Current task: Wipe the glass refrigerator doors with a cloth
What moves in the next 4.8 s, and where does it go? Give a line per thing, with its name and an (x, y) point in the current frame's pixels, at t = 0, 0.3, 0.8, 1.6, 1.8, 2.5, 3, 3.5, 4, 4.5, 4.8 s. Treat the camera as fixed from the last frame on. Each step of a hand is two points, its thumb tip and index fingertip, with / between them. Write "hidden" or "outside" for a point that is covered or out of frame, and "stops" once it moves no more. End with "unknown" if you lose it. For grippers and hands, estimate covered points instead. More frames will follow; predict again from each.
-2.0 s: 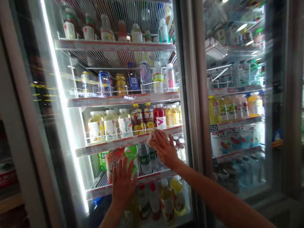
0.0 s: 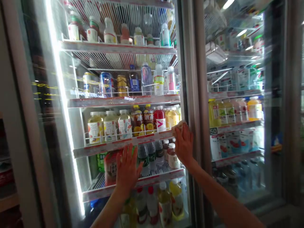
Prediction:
small pale wiping cloth: (180, 129) (174, 134) (166, 135) (158, 135) (164, 136) (138, 146) (122, 144) (99, 173) (74, 156) (75, 123) (100, 101)
left hand: (140, 161)/(137, 148) (140, 161)/(137, 148) (140, 161)/(137, 148) (140, 162)/(137, 148) (140, 162)/(137, 149) (117, 175)/(111, 161) (104, 180)/(96, 165) (82, 188)/(78, 173) (53, 197)/(46, 179) (49, 174)/(37, 157) (64, 152)/(55, 136)
right hand: (175, 145)/(172, 134) (171, 148)/(167, 138) (165, 150)/(160, 140) (158, 149)/(154, 139) (160, 150)/(158, 140) (138, 160)/(131, 151) (125, 165)/(116, 157) (103, 178)/(91, 173) (80, 174)/(66, 170) (79, 140)/(67, 135) (102, 121)/(92, 112)

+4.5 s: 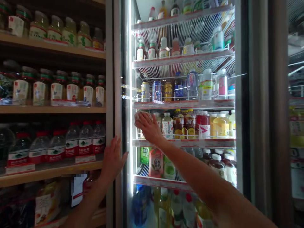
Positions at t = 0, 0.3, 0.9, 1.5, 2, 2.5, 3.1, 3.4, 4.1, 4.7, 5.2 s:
small pale wiping cloth: (141, 118) (158, 102) (181, 121) (225, 122) (235, 131) (231, 115) (209, 144) (228, 143) (220, 151) (208, 158) (201, 151)
left hand: (126, 151)/(121, 138) (135, 138)/(130, 126) (165, 129)/(161, 116) (191, 130)/(187, 115) (192, 134)/(187, 118) (190, 138)/(187, 122) (187, 150)/(186, 135) (188, 155)/(187, 140) (189, 165)/(188, 150) (189, 171)/(186, 154) (184, 171)/(182, 156)
right hand: (142, 131)/(135, 126) (158, 118)/(152, 111) (188, 129)/(180, 122) (225, 127)/(221, 116) (231, 139)/(233, 126) (223, 133)/(221, 121) (211, 150)/(204, 140) (222, 158)/(219, 145) (221, 170)/(213, 158) (214, 171)/(204, 161) (207, 166)/(197, 157)

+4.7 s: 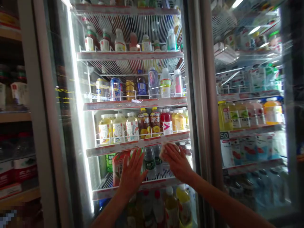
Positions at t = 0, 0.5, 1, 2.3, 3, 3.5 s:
small pale wiping cloth: (165, 151) (159, 146) (146, 156) (163, 146) (130, 139) (151, 148)
left hand: (148, 169)/(143, 153) (143, 170)/(139, 155) (133, 168)/(129, 154) (162, 154)/(161, 142) (133, 147)/(130, 137) (150, 155)/(153, 146)
right hand: (170, 162)/(161, 155) (164, 159)/(155, 153) (151, 162)/(142, 155) (167, 144)/(163, 134) (167, 143)/(163, 134) (169, 142)/(165, 132)

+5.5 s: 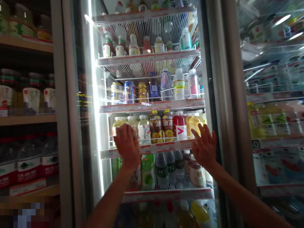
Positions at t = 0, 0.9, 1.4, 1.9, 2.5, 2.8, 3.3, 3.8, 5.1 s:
small pale wiping cloth: (126, 131) (138, 117) (164, 120) (195, 123) (179, 119) (179, 152) (155, 140) (132, 137) (120, 136)
left hand: (135, 135)/(131, 125) (143, 125)/(143, 114) (168, 129)/(173, 119) (198, 132)/(205, 124) (184, 134)/(188, 123) (178, 162)/(186, 154) (158, 152)/(163, 141) (140, 144)/(139, 133) (130, 144)/(125, 133)
right hand: (193, 141)/(192, 129) (194, 143)/(193, 131) (197, 143)/(198, 130) (221, 136)/(227, 120) (212, 131)/(216, 116) (199, 128)/(198, 116) (198, 130)/(196, 117) (174, 138)/(170, 125) unknown

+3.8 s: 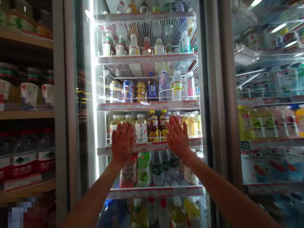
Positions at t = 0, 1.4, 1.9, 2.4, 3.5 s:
small pale wiping cloth: (127, 130) (116, 129) (115, 132) (123, 135) (122, 152)
left hand: (135, 138)/(134, 128) (125, 138)/(121, 127) (125, 140)/(121, 129) (131, 143)/(131, 132) (128, 158)/(126, 147)

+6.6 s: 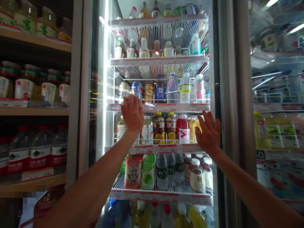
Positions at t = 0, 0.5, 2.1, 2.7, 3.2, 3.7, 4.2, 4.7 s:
small pale wiping cloth: (132, 101) (118, 133) (123, 131) (159, 109) (169, 103) (194, 116) (168, 123) (147, 124)
left hand: (142, 109)/(141, 99) (131, 138)/(129, 127) (134, 136)/(129, 124) (164, 119)/(167, 107) (176, 112)/(176, 102) (197, 128)/(202, 119) (171, 137)/(176, 126) (152, 135)/(155, 124)
right hand: (195, 127)/(198, 113) (196, 127)/(198, 114) (197, 148)/(198, 134) (208, 148)/(210, 134) (216, 144)/(220, 129) unknown

